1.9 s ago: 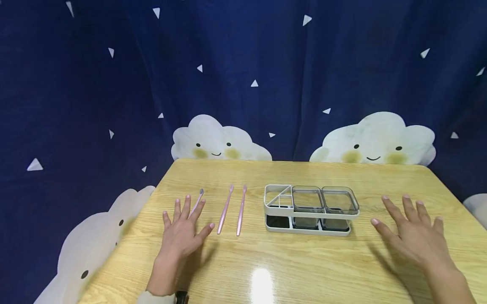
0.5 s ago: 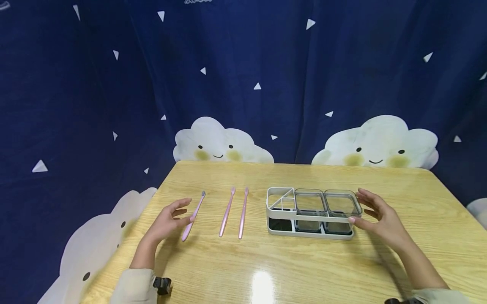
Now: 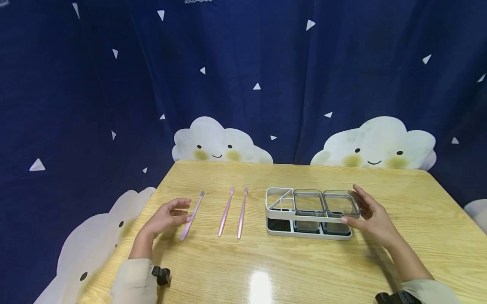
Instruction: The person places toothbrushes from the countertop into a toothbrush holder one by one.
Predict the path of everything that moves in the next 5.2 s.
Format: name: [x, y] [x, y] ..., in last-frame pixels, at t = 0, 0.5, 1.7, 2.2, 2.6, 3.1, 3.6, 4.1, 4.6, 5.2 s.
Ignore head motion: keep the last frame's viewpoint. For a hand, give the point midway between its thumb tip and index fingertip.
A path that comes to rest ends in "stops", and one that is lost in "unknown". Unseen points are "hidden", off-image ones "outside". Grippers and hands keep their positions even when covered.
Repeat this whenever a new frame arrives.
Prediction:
purple toothbrush: [193, 215] [193, 215] [193, 215] [192, 215] [190, 214] [191, 214] [195, 210] [202, 204] [209, 201] [220, 192]
left hand: [193, 209] [192, 211] [195, 213] [196, 214] [195, 212] [194, 212] [198, 207] [203, 200] [213, 196] [222, 185]

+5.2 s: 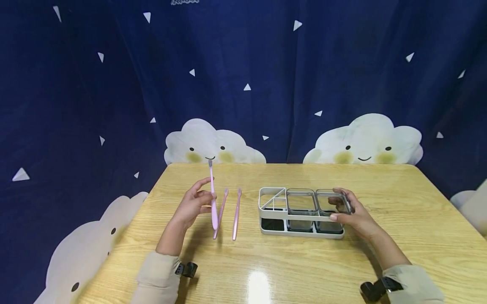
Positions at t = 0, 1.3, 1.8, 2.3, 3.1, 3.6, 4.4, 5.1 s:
purple toothbrush: [213, 194] [241, 176] [255, 175] [268, 183] [275, 198] stops
left hand: [215, 187] [244, 171] [258, 171] [271, 180] [277, 190] [277, 191] [267, 191] [248, 193]

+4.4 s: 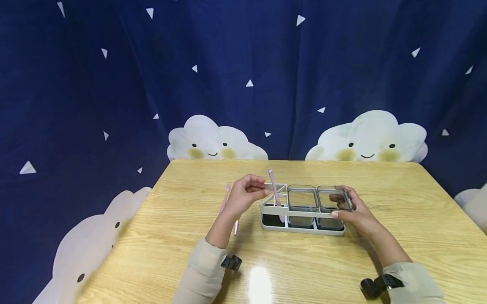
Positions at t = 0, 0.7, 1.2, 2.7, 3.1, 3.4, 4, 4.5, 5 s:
left hand: [268, 187] [250, 190] [239, 193] [224, 200] [224, 203] [226, 206] [228, 206] [225, 206] [222, 203]

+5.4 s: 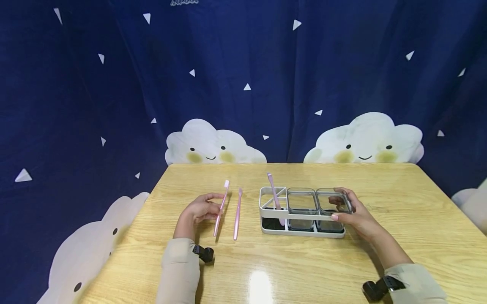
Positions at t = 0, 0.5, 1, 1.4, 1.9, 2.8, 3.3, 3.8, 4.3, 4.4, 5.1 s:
pink toothbrush: [221, 208] [227, 203] [235, 194] [239, 190] [244, 184] [252, 174] [262, 181] [268, 185] [274, 195] [275, 197] [276, 201]
left hand: [225, 205] [230, 199] [238, 191] [242, 188] [247, 181] [255, 171] [264, 175] [270, 180] [275, 187] [275, 189] [277, 193]

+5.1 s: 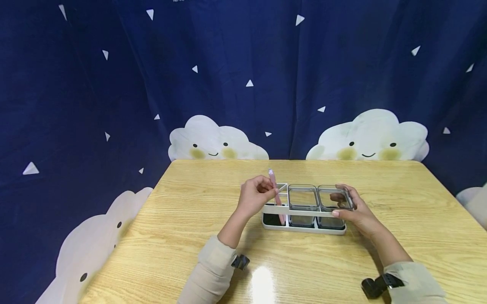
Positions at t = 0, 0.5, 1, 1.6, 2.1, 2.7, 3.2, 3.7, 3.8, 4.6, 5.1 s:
left hand: [278, 189] [268, 191] [259, 193] [251, 196] [246, 196] [242, 196] [240, 200] [243, 205] [244, 206] [241, 205] [241, 203]

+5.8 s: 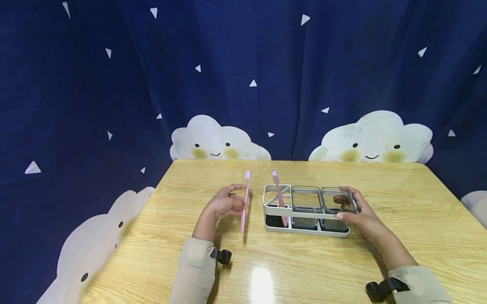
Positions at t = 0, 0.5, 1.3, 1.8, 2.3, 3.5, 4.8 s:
pink toothbrush: [246, 201] [247, 195] [248, 183] [251, 177] [262, 177] [280, 195] [281, 199]
left hand: [248, 195] [249, 190] [249, 176] [253, 172] [264, 172] [280, 188] [280, 195]

